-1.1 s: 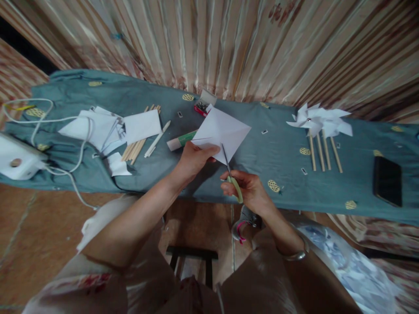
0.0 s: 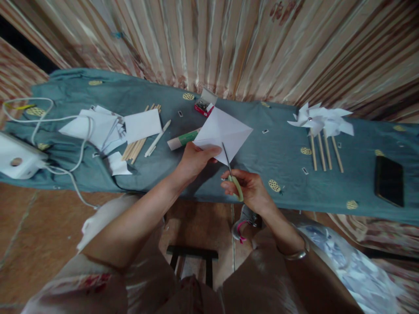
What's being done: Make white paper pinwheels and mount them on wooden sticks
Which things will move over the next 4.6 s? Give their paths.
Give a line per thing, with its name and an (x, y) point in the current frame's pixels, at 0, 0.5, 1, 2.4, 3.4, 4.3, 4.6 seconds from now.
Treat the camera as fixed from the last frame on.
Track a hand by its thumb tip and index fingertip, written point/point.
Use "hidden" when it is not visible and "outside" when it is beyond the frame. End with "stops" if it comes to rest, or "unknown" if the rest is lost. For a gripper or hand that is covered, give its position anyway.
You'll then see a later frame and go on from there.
white creased paper square: (222, 134) (222, 135) (221, 135) (239, 157) (255, 150) (237, 142) (217, 126)
green-handled scissors: (230, 172) (231, 172) (231, 172) (278, 145) (291, 141) (273, 138) (251, 148)
left hand: (223, 150)/(219, 150) (223, 150)/(219, 149) (222, 149)/(219, 149) (227, 163)/(221, 169) (232, 162)/(229, 163) (233, 142)/(232, 145) (210, 125)/(214, 129)
right hand: (218, 185)/(225, 181) (220, 184)/(225, 181) (220, 183)/(225, 182) (260, 149)/(260, 147) (267, 147)/(276, 142) (253, 137)/(258, 140) (239, 147)/(236, 149)

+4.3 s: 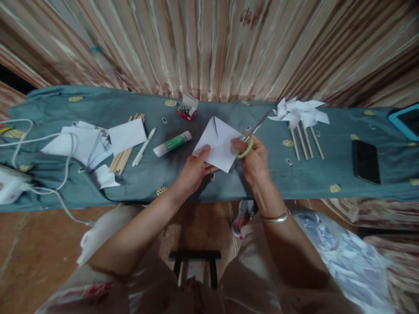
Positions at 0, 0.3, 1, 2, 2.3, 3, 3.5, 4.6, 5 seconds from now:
white creased paper square: (219, 143) (199, 129) (190, 126) (190, 126) (189, 126) (189, 127) (194, 130) stops
green-handled scissors: (251, 136) (231, 148) (209, 168) stops
left hand: (214, 144)/(215, 146) (191, 130)/(196, 133) (178, 131)/(188, 130) (177, 134)/(187, 131) (177, 135)/(188, 129) (176, 134)/(185, 130) (181, 138)/(193, 132) (184, 140)/(195, 134) (183, 139)/(194, 136)
right hand: (232, 137)/(239, 139) (219, 148)/(219, 150) (200, 177)/(203, 179) (200, 180)/(203, 179) (199, 180)/(203, 179) (197, 183)/(201, 178) (198, 181)/(203, 177) stops

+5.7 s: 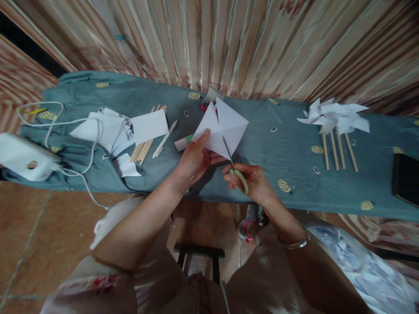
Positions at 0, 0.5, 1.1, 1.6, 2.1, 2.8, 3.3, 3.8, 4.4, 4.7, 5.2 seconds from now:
white creased paper square: (221, 127) (220, 127) (216, 123) (220, 130) (234, 153) (232, 140) (223, 130) (218, 125) (220, 129) stops
green-handled scissors: (232, 166) (232, 165) (233, 169) (262, 156) (271, 149) (263, 149) (253, 156) (236, 171) stops
left hand: (208, 134)/(221, 133) (207, 133)/(221, 130) (203, 129)/(213, 122) (207, 129)/(214, 128) (224, 146)/(229, 142) (248, 155)/(238, 140) (210, 132)/(220, 134) (203, 127)/(217, 122) (204, 131)/(218, 129) stops
right hand: (219, 178)/(225, 176) (218, 179)/(226, 177) (223, 182)/(226, 181) (249, 162)/(249, 161) (251, 157)/(257, 152) (246, 151)/(251, 150) (244, 154)/(238, 160) (225, 180)/(227, 183) stops

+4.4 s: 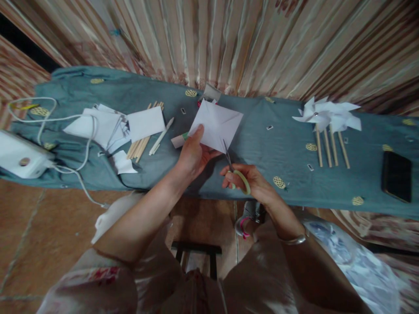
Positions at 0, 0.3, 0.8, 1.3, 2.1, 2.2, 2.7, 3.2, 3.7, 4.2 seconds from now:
white creased paper square: (216, 126) (217, 127) (216, 127) (216, 126) (219, 130) stops
left hand: (201, 128)/(214, 126) (202, 129)/(214, 128) (202, 129)/(212, 127) (201, 129)/(213, 128) (206, 133)/(216, 131) stops

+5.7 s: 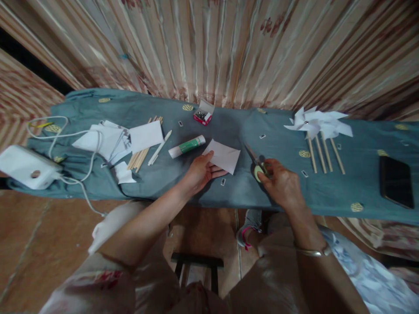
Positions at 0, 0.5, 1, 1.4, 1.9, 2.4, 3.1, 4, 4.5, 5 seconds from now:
green and white glue stick: (189, 146) (189, 146) (190, 146) (191, 148) (202, 142) (235, 142) (241, 148) (250, 143) (246, 148) (245, 150)
white glue stick cap: (174, 153) (174, 153) (174, 152) (176, 154) (184, 151) (203, 157) (192, 149) (188, 151) stops
left hand: (213, 153)/(222, 153) (203, 163)/(204, 162) (182, 156)/(183, 156) (183, 158)/(183, 146) (195, 151)/(194, 148) (208, 148)/(208, 153) (194, 153)/(196, 141) (220, 182)/(224, 166) stops
right hand: (260, 172)/(264, 162) (266, 170)/(269, 161) (267, 163)/(267, 159) (248, 159)/(247, 155) (224, 154)/(221, 153) (226, 141)/(226, 146) (233, 147)/(236, 149) (235, 141)/(237, 146) (227, 150)/(235, 152) (222, 154)/(231, 157)

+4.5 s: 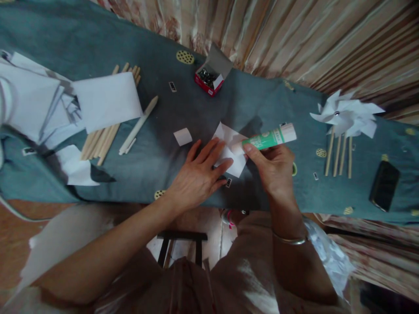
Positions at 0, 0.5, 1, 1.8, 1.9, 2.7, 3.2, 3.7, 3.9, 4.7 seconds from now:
green and white glue stick: (264, 140) (259, 142) (255, 137) (255, 136) (254, 136) (251, 141) (255, 143) (257, 138) (257, 137) (253, 139)
right hand: (243, 144)/(251, 146) (232, 147)/(243, 150) (229, 146)/(240, 149) (229, 147)/(238, 149) (229, 147)/(237, 148) (227, 150)/(236, 153) (230, 150)/(240, 154) (231, 147)/(240, 150) (230, 146)/(238, 148) (227, 149)/(235, 151)

